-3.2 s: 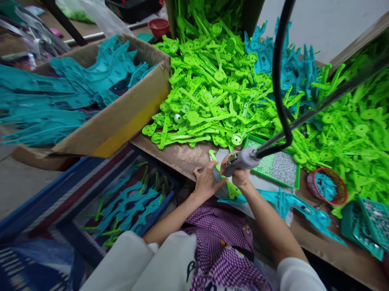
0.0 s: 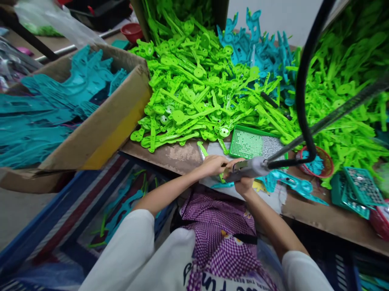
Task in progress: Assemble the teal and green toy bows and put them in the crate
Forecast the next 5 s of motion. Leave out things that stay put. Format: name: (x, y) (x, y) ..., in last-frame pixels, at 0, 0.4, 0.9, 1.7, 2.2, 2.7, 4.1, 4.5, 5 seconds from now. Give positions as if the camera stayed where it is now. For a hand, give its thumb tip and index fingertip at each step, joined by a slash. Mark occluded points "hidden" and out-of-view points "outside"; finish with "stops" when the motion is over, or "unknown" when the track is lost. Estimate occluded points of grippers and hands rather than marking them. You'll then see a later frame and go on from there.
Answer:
grey electric screwdriver: (248, 169) (276, 132) (283, 59) stops
teal toy bow body: (270, 179) (265, 179) (266, 180) (257, 177) (256, 177) (259, 176) (268, 177) (268, 176) (271, 176)
left hand: (230, 171)/(228, 170) (222, 169)/(220, 167) (223, 167)/(218, 168) (249, 180)/(253, 175) (243, 177)/(244, 179) (243, 173)/(245, 175) (282, 199)/(283, 197) (327, 180)/(326, 183) (293, 187)/(286, 194)
right hand: (244, 183)/(227, 167) (260, 156)/(269, 141) (222, 185)/(220, 172) (271, 174)/(270, 172) (269, 171)/(267, 169) (276, 169)/(273, 169) (301, 195)/(296, 189) (309, 190)/(305, 182) (302, 203)/(296, 204)

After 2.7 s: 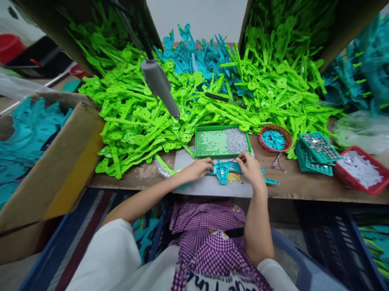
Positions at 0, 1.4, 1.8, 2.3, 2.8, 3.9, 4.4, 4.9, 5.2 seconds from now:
green plastic bow limb: hidden hidden hidden hidden hidden hidden hidden (286, 89) (286, 145)
left hand: (211, 171)/(214, 173) (241, 186)/(246, 183) (262, 157)/(272, 159) (246, 172)/(247, 179) (239, 191)/(238, 166) (222, 172)/(220, 179) unknown
right hand: (238, 159)/(237, 159) (258, 176)/(255, 172) (259, 170)/(253, 164) (258, 184)/(257, 186) (241, 174)/(245, 180) (258, 103)/(267, 100) (272, 83)/(272, 78) (283, 77)/(286, 72) (285, 147)/(282, 143)

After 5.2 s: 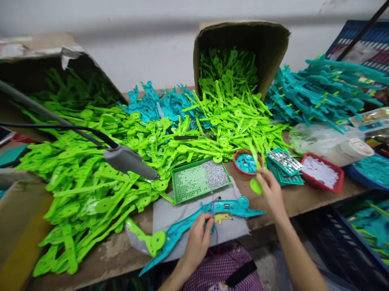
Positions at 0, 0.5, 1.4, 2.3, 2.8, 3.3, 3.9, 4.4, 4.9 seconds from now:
teal toy bow body: (208, 212) (201, 221) (199, 227) (202, 232) (202, 227) (203, 230) (202, 233) (203, 233) (202, 229)
green plastic bow limb: (256, 174) (245, 198) (241, 201) (243, 203) (244, 200) (245, 201) (244, 199) (245, 198) (243, 201)
left hand: (211, 219)/(214, 221) (220, 213)/(223, 212) (210, 216)/(211, 215) (230, 213)/(232, 215) (246, 214)/(248, 209) (240, 213)/(241, 213) (239, 218)/(239, 215) (239, 216)/(239, 215) (248, 209)/(240, 185)
right hand: (256, 177)/(253, 172) (250, 209)/(246, 200) (243, 208)/(237, 204) (251, 211)/(250, 217) (244, 211)/(244, 219) (241, 214)/(240, 213) (242, 214)/(242, 216) (240, 212)/(241, 214) (249, 183)/(249, 185)

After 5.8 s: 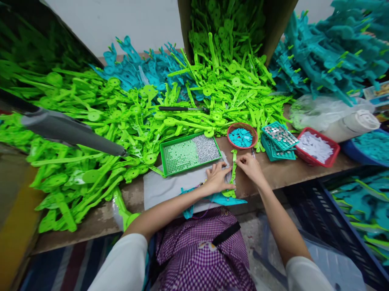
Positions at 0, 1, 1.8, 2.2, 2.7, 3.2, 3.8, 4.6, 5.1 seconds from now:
left hand: (237, 188)/(234, 168) (236, 174)/(238, 173) (228, 176)/(228, 172) (230, 178)/(229, 179) (232, 178)/(231, 180) (233, 177)/(230, 179) (233, 178)/(231, 177) (232, 177)/(233, 173) (233, 178)/(235, 176)

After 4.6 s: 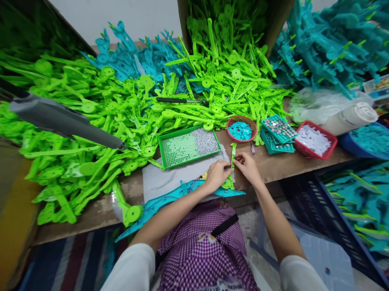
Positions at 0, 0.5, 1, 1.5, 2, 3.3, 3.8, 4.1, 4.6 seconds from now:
left hand: (232, 170)/(232, 166) (232, 170)/(235, 168) (232, 173)/(235, 174) (228, 172)/(234, 170) (232, 179)/(233, 180) (218, 185)/(227, 183) (216, 187)/(227, 183) (216, 187)/(227, 183) (219, 185)/(228, 182)
right hand: (235, 161)/(235, 158) (235, 160)/(236, 158) (235, 159)/(236, 159) (233, 169)/(232, 169) (233, 169)/(232, 168) (232, 173)/(231, 172) (229, 181)/(224, 179) (232, 183)/(226, 178) (237, 170)/(234, 169)

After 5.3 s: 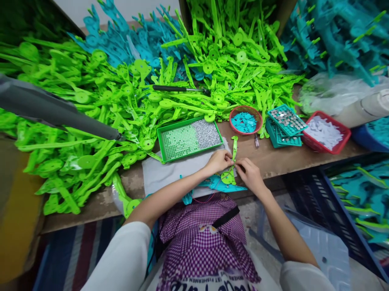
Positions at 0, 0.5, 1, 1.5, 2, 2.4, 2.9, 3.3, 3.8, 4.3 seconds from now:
left hand: (232, 163)/(232, 159) (232, 164)/(232, 160) (229, 164)/(231, 160) (221, 183)/(223, 183) (227, 180)/(233, 182) (232, 180)/(238, 183) (212, 183)/(221, 180) (211, 184)/(219, 181) (206, 184)/(213, 183) (206, 179)/(209, 185)
right hand: (237, 166)/(233, 166) (234, 166)/(236, 163) (243, 166)/(242, 165) (233, 165)/(234, 165) (233, 165)/(235, 165) (234, 165)/(235, 165) (232, 165)/(234, 165) (227, 180)/(220, 175) (231, 187)/(219, 178) (230, 186)/(220, 179)

